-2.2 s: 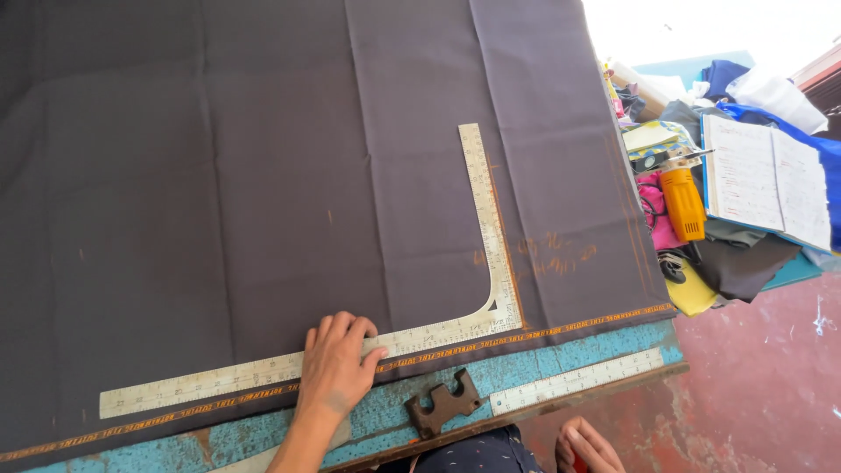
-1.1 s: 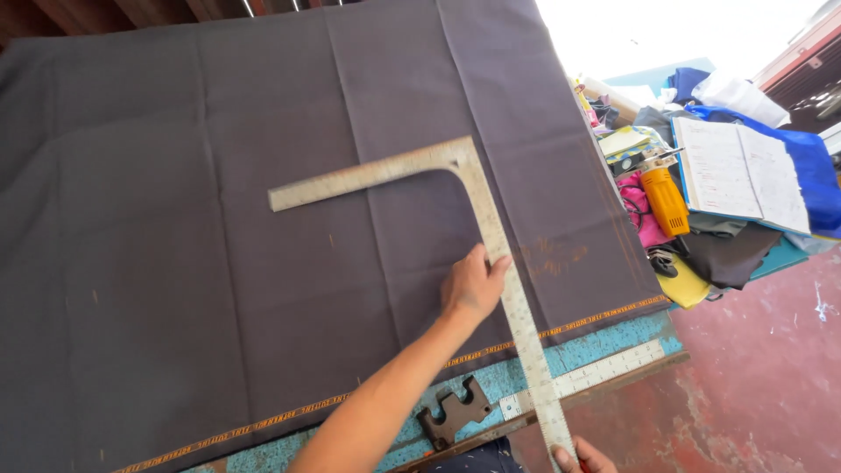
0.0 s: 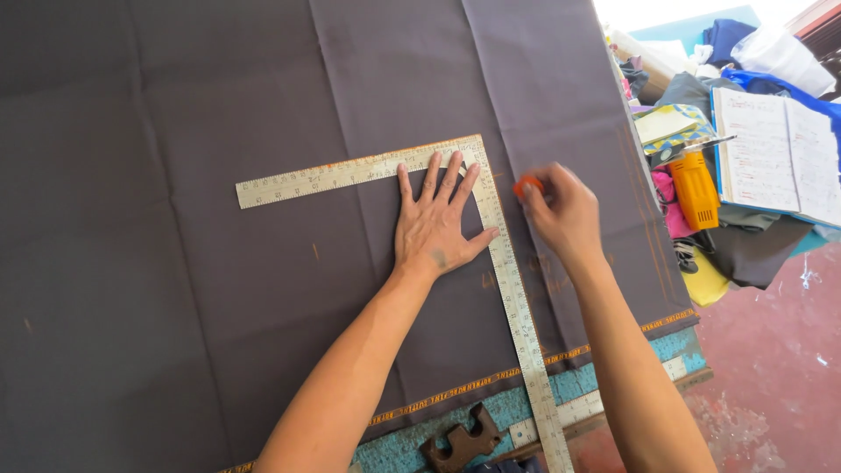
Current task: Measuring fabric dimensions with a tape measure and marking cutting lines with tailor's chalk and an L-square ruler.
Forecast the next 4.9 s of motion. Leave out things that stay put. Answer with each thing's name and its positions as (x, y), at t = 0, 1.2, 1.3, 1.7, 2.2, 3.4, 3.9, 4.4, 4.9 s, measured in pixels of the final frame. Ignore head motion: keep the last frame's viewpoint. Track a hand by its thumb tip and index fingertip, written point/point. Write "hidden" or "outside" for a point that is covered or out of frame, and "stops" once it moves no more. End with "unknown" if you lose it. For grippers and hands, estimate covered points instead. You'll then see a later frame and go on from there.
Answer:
orange tailor's chalk: (528, 187) (512, 189) (525, 222) (568, 231) (567, 233) (564, 233) (564, 233) (594, 228) (591, 229)
right hand: (521, 183)/(525, 177) (506, 193)/(511, 191) (529, 222)/(527, 213) (577, 226)/(576, 218) (574, 229)/(574, 220) (572, 230)/(572, 224) (572, 229)/(573, 223) (605, 226)/(608, 218) (603, 227)/(607, 218)

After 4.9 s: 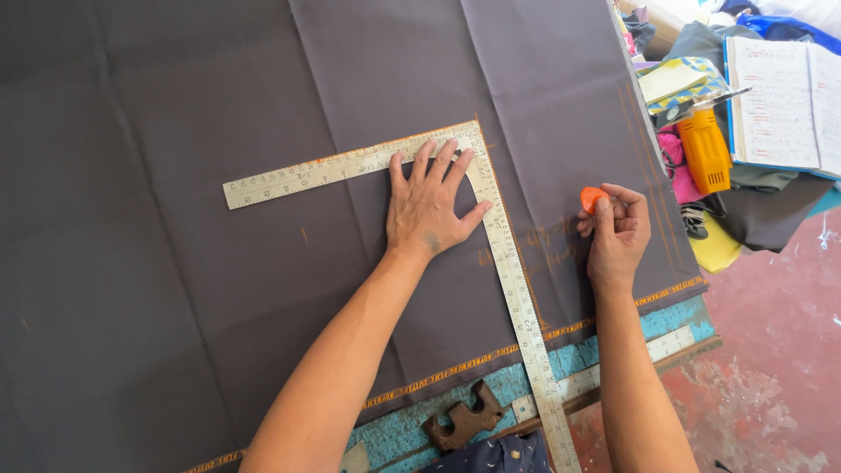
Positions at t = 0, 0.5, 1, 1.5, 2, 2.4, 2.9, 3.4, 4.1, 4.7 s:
metal L-square ruler: (498, 233) (499, 233) (498, 233) (492, 230) (492, 228) (494, 233) (500, 240) (501, 245) (504, 254) (508, 249)
orange tailor's chalk: (593, 200) (590, 199) (573, 146) (479, 112) (469, 116) (551, 151) (585, 377) (576, 379) (575, 389) (576, 389)
right hand: (604, 197)/(609, 188) (601, 198)/(606, 188) (577, 152)/(587, 136) (480, 111)/(479, 113) (480, 117)/(478, 120) (563, 152)/(556, 152) (563, 358)/(576, 371) (556, 361)/(559, 369) (556, 364)/(563, 376) (560, 361)/(564, 377)

